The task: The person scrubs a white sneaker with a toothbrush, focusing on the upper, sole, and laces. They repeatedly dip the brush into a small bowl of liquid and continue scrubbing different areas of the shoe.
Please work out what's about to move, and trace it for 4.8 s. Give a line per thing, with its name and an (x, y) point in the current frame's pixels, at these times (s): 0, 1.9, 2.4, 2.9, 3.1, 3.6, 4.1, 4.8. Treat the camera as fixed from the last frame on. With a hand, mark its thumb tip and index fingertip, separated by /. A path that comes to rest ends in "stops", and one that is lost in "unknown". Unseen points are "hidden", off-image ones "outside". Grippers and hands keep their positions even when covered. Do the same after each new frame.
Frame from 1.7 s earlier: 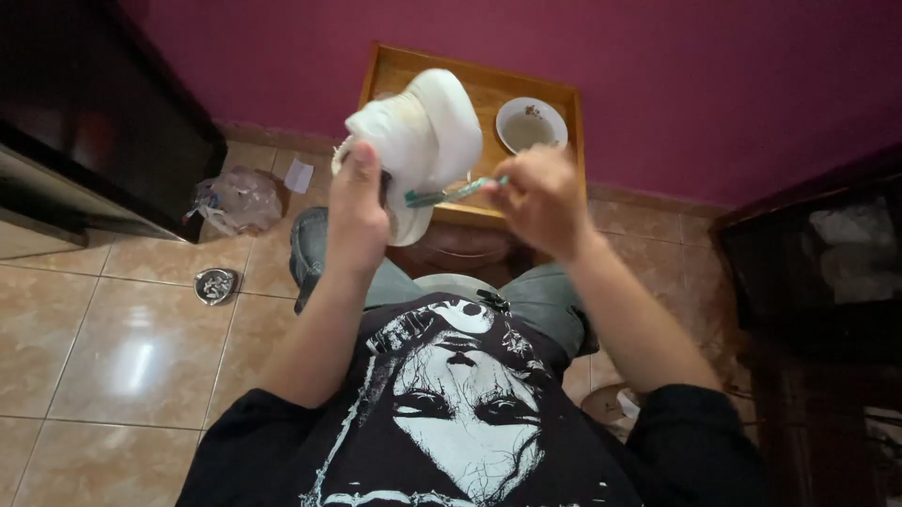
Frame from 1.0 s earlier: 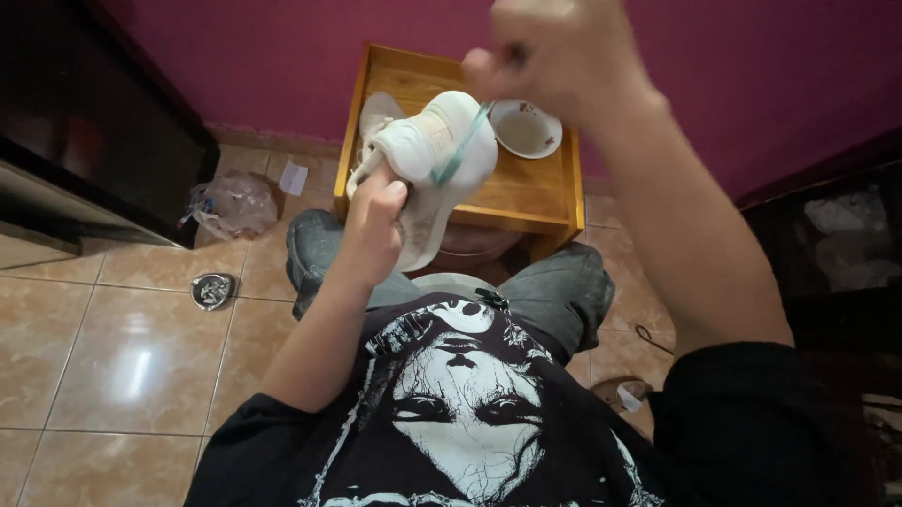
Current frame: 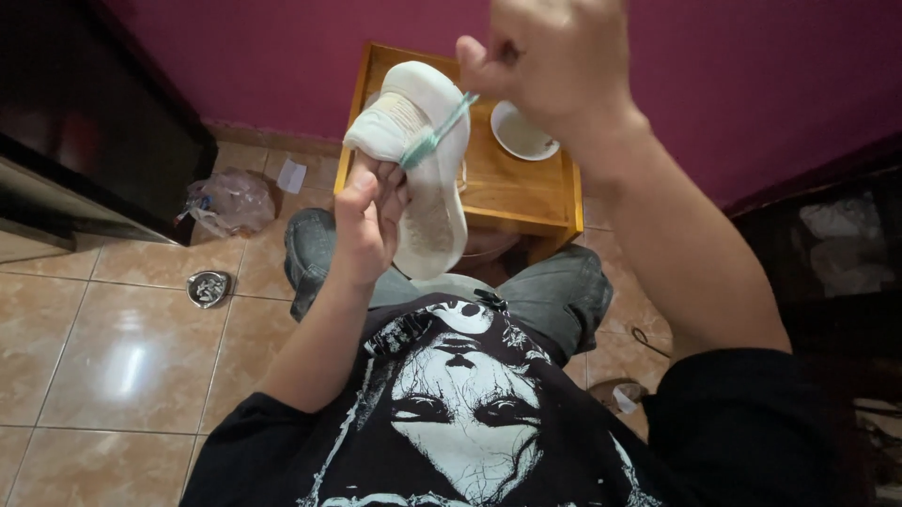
white sneaker: (420, 158) (447, 167) (424, 171) (430, 173) (425, 178) (434, 158) (426, 158) (436, 156)
teal toothbrush: (454, 115) (486, 90) (484, 153) (517, 103) (496, 158) (489, 115) (476, 137) (458, 98)
left hand: (371, 176)/(392, 119) (417, 189)/(422, 144) (440, 199)/(430, 177) (442, 209)/(437, 193) (442, 213)/(438, 200) (416, 199)/(424, 146) (382, 187)/(406, 143) (383, 213)/(420, 147)
right hand: (473, 36)/(507, 58) (515, 6)/(548, 43) (479, 80)/(506, 89) (515, 30)/(548, 39) (489, 86)/(521, 88) (494, 35)/(532, 53) (491, 37)/(529, 67) (474, 35)/(497, 69)

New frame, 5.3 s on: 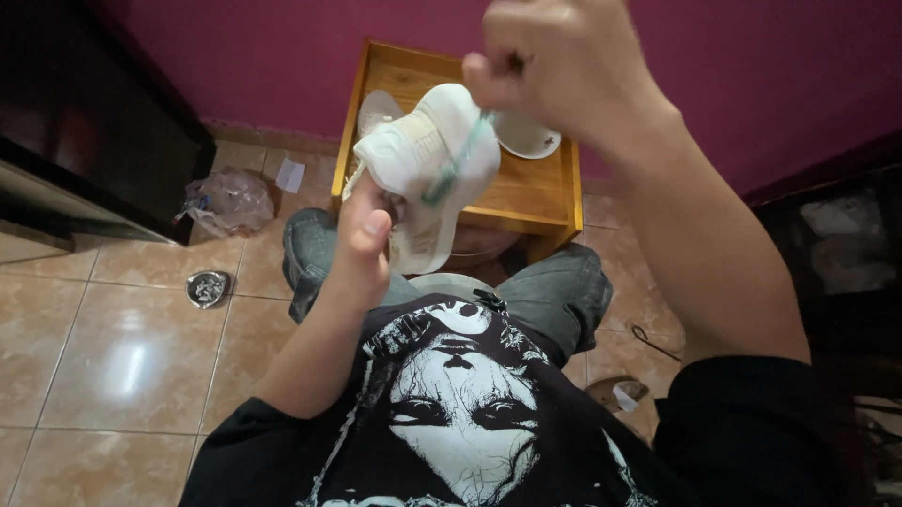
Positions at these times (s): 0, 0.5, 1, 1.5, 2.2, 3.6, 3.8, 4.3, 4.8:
white sneaker: (430, 166) (424, 166) (406, 154) (381, 139) (403, 164) (390, 146) (402, 152) (421, 136) (421, 175)
teal toothbrush: (474, 138) (468, 156) (463, 175) (464, 184) (475, 109) (544, 174) (534, 211) (570, 238) (583, 235)
left hand: (381, 210)/(417, 149) (371, 198)/(395, 144) (352, 185)/(369, 149) (338, 172)/(337, 132) (371, 156)/(371, 131) (345, 137)/(339, 113) (358, 153)/(348, 132) (393, 153)/(387, 141) (478, 205)/(439, 197)

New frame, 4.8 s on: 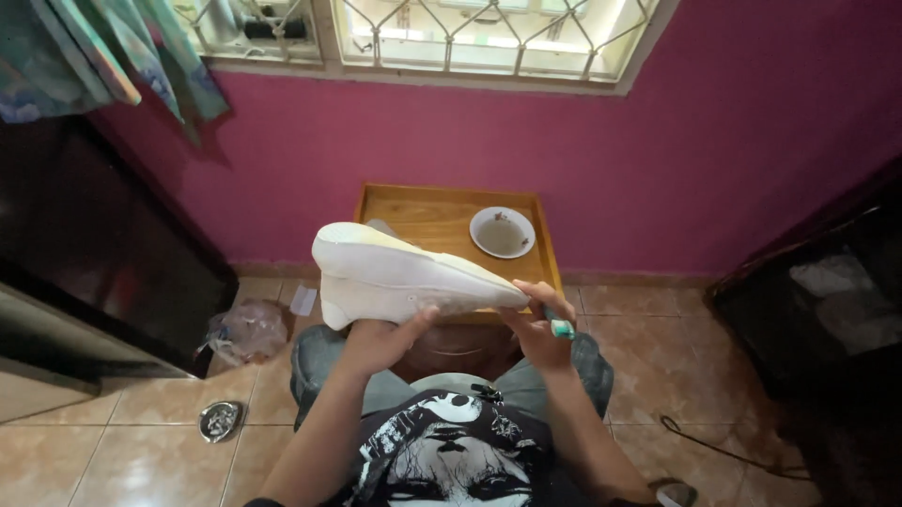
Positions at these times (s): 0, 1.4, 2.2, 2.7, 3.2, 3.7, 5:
teal toothbrush: (550, 314) (449, 277) (484, 261) (463, 274) (440, 287) (502, 259) (469, 276)
left hand: (445, 295)/(419, 296) (436, 290)/(422, 271) (396, 267)/(404, 261) (398, 275)/(412, 263) (377, 276)/(400, 253) (414, 287)/(438, 276) (428, 312)/(394, 277)
right hand: (488, 303)/(513, 278) (472, 316)/(463, 286) (486, 303)/(481, 272) (476, 309)/(466, 283) (462, 319)/(451, 294) (502, 298)/(498, 267) (489, 322)/(484, 291)

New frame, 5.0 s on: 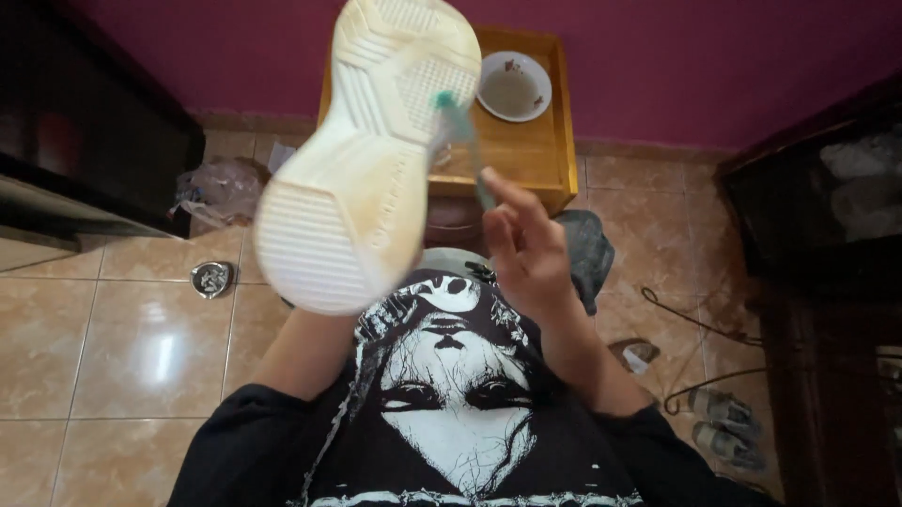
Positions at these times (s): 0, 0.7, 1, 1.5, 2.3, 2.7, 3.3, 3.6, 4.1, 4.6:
white sneaker: (374, 148) (387, 160) (387, 164) (398, 181) (390, 165) (391, 170) (375, 147) (371, 147) (386, 144) (375, 145)
teal toothbrush: (472, 155) (508, 134) (486, 151) (488, 158) (487, 152) (507, 146) (436, 167) (470, 142) (410, 192) (429, 170)
left hand: (419, 197)/(374, 152) (411, 189)/(368, 145) (405, 191)/(364, 148) (415, 175)/(376, 132) (417, 200)/(382, 161) (410, 200)/(377, 163) (396, 130)/(384, 143) (406, 153)/(394, 142) (367, 158)/(407, 139) (376, 145)/(394, 149)
right hand: (494, 216)/(490, 177) (524, 190)/(515, 153) (515, 197)/(496, 182) (524, 207)/(508, 174) (516, 203)/(504, 170) (530, 187)/(516, 155) (472, 202)/(462, 169) (474, 199)/(470, 164) (442, 219)/(427, 195) (466, 209)/(453, 175)

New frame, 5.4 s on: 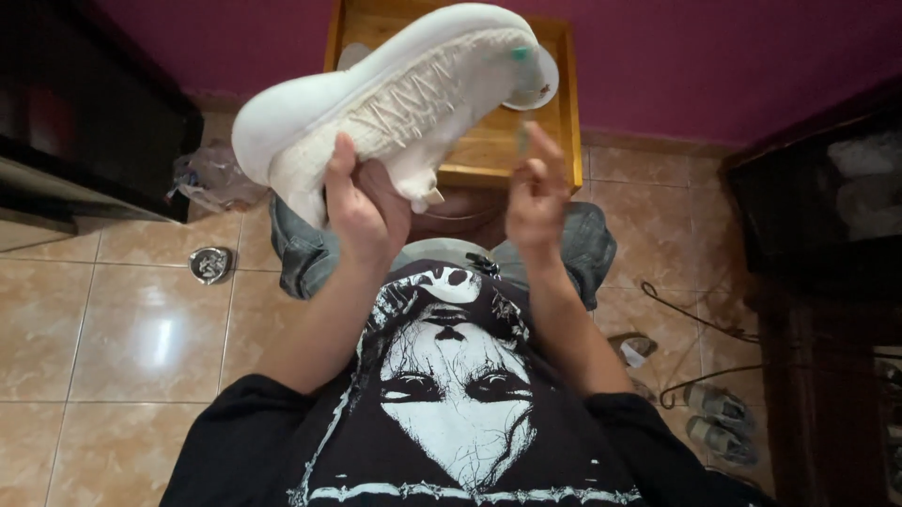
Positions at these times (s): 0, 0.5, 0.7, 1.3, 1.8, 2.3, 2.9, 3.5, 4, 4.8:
white sneaker: (383, 107) (383, 113) (388, 112) (404, 120) (400, 115) (392, 112) (392, 116) (372, 123) (380, 115) (368, 102)
teal toothbrush: (523, 113) (490, 119) (483, 128) (486, 130) (436, 177) (503, 118) (440, 164) (496, 122) (483, 126) (438, 183)
left hand: (333, 146)/(361, 111) (322, 155)/(358, 97) (317, 157)/(371, 110) (323, 160)/(390, 102) (327, 160)/(378, 105) (327, 163)/(380, 100) (342, 154)/(397, 110) (380, 152)/(399, 127) (336, 151)/(380, 104) (326, 149)/(344, 98)
right hand: (514, 165)/(509, 154) (508, 182)/(506, 144) (496, 192)/(488, 168) (517, 214)/(494, 156) (474, 202)/(455, 188) (512, 172)/(504, 155) (465, 201)/(453, 175) (501, 181)/(494, 144) (498, 178)/(492, 139) (465, 202)/(453, 182)

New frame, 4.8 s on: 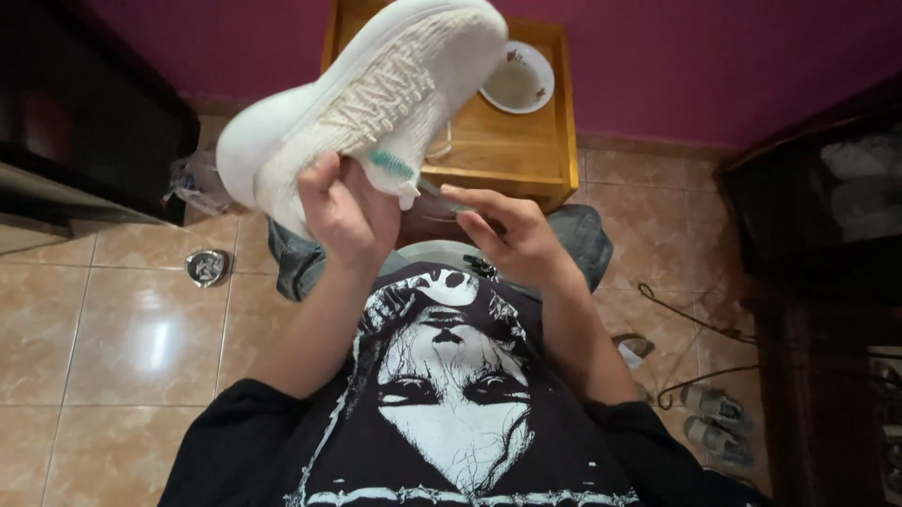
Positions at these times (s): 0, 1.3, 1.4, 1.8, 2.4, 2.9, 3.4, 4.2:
white sneaker: (364, 110) (381, 104) (381, 111) (371, 113) (391, 114) (378, 113) (387, 106) (386, 134)
teal toothbrush: (434, 190) (516, 125) (478, 147) (449, 182) (477, 160) (487, 148) (451, 182) (492, 140)
left hand: (322, 156)/(340, 106) (312, 147)/(337, 117) (314, 153)/(340, 120) (318, 164)/(344, 114) (314, 165)/(348, 105) (299, 165)/(328, 103) (312, 171)/(328, 107) (398, 192)/(420, 150)
right hand: (461, 209)/(448, 188) (452, 205)/(447, 183) (449, 206)/(443, 180) (485, 197)/(468, 179) (513, 196)/(490, 184) (484, 195)/(490, 165) (468, 202)/(469, 187) (509, 185)/(506, 151)

